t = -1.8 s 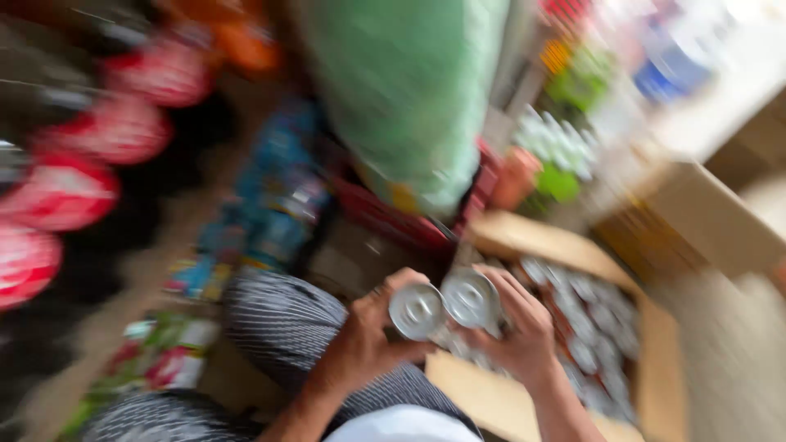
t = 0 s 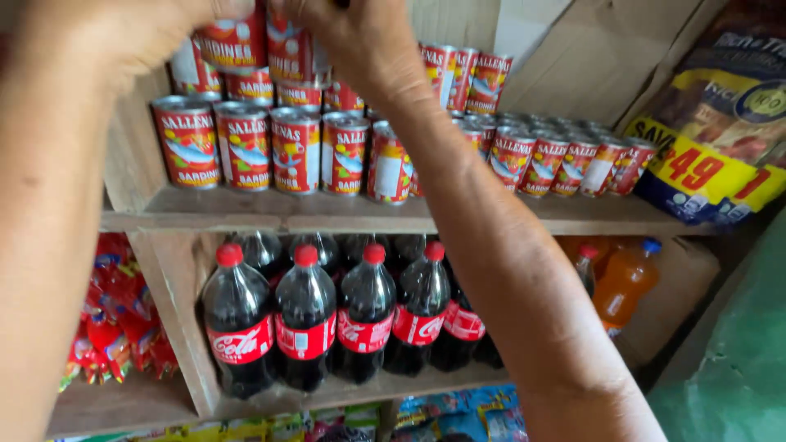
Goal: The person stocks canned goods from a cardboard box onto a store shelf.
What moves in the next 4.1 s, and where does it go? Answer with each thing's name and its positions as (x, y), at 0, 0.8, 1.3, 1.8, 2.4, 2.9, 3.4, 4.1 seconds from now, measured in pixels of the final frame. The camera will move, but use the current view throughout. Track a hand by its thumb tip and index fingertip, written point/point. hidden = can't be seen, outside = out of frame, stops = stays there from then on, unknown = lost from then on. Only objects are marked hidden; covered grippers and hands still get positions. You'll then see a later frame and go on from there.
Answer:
red sardine can: (231, 34) (212, 28) (217, 33) (215, 35) (217, 38) (222, 68) hidden hidden
red sardine can: (292, 39) (265, 33) (264, 34) (264, 37) (265, 38) (278, 68) hidden hidden
left hand: (242, 4)/outside (185, 24)/outside (183, 16)/outside (180, 27)/outside (180, 44)/outside (326, 177)/(336, 97) outside outside
right hand: outside (244, 44)/(281, 29) (241, 47)/(276, 30) (249, 64)/(281, 34) (247, 78)/(281, 50) (356, 159)/(388, 107) outside outside

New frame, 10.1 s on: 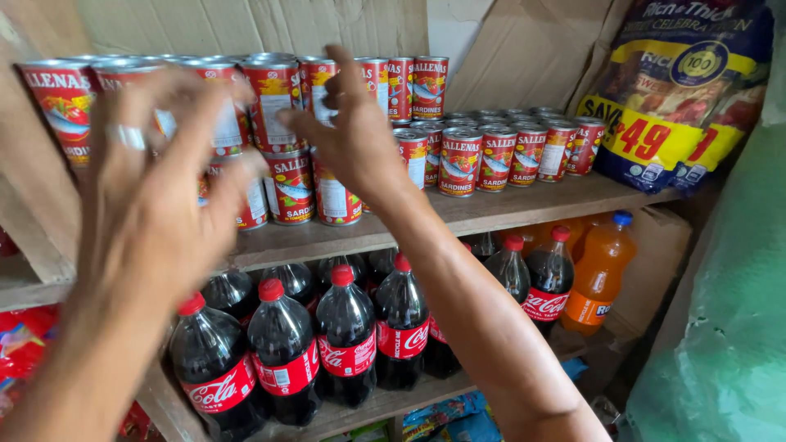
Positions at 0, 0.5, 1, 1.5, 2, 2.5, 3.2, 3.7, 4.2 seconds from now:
red sardine can: (126, 92) (165, 182) (142, 220) (182, 256) (179, 260) (178, 260) (181, 261) (180, 253) (207, 235)
red sardine can: (216, 108) (216, 108) (216, 108) (191, 110) (157, 95) (154, 114) (117, 91) hidden hidden
red sardine can: (274, 104) (274, 104) (274, 104) (274, 104) (274, 104) (274, 104) (261, 116) (239, 109) (229, 116)
left hand: (256, 164)/(240, 89) (251, 222)/(133, 175) (114, 248)/(59, 242) (189, 70)/(142, 38) (166, 69)/(121, 24) (167, 100)/(125, 60) (285, 91)/(249, 53) (250, 84)/(212, 47) (233, 95)/(212, 61)
right hand: (283, 119)/(332, 50) (334, 280)/(357, 215) (182, 287)/(156, 238) (206, 279)/(178, 216) (207, 289)/(177, 221) (205, 289)/(177, 218) (208, 286)/(182, 212) (202, 281)/(184, 212) (224, 273)/(225, 194)

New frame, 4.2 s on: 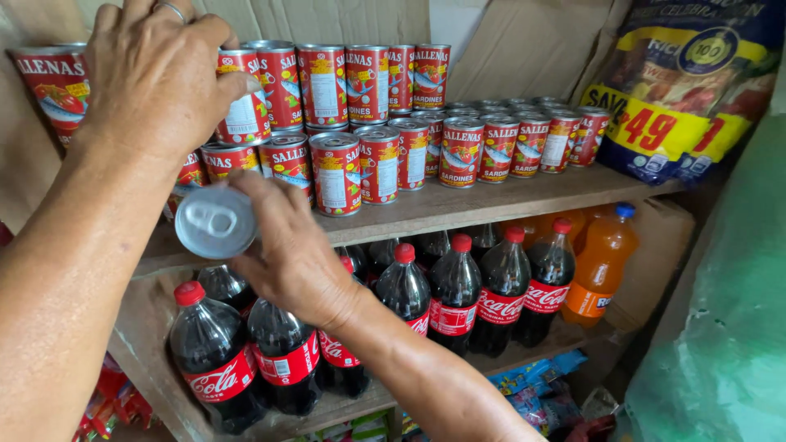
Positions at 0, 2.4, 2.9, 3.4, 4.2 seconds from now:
right hand: (236, 259)/(236, 180) outside outside outside outside

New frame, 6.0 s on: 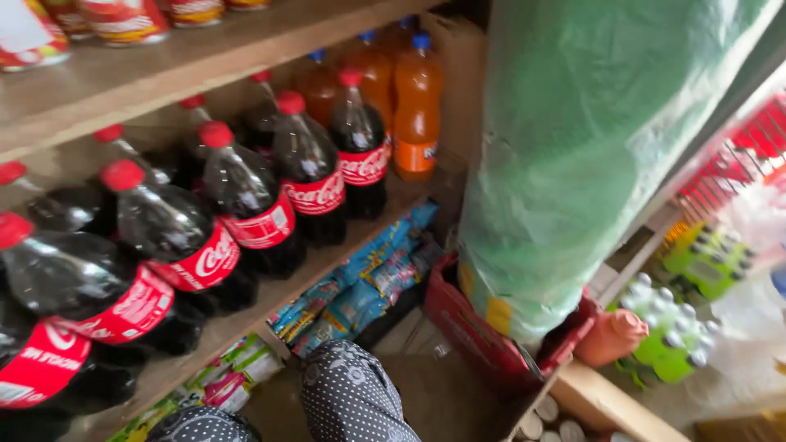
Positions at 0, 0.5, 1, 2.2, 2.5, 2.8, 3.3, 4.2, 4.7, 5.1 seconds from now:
red sardine can: hidden hidden (477, 340) outside outside outside outside outside outside outside

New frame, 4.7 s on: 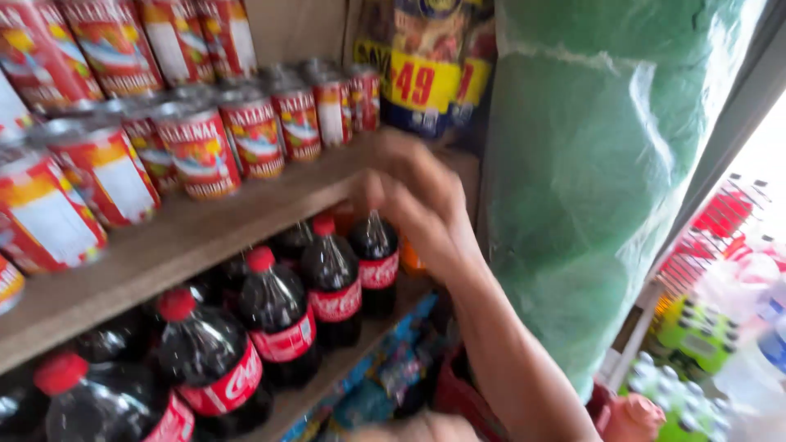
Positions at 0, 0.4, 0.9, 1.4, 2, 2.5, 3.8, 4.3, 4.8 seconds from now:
red sardine can: hidden hidden hidden outside outside outside outside (291, 32) (287, 45)
red sardine can: hidden hidden hidden outside outside outside outside (351, 59) (306, 43)
right hand: (377, 190)/(375, 158) outside outside outside outside outside (595, 441)/(572, 410) (341, 72)/(360, 17) (304, 41)/(315, 3)

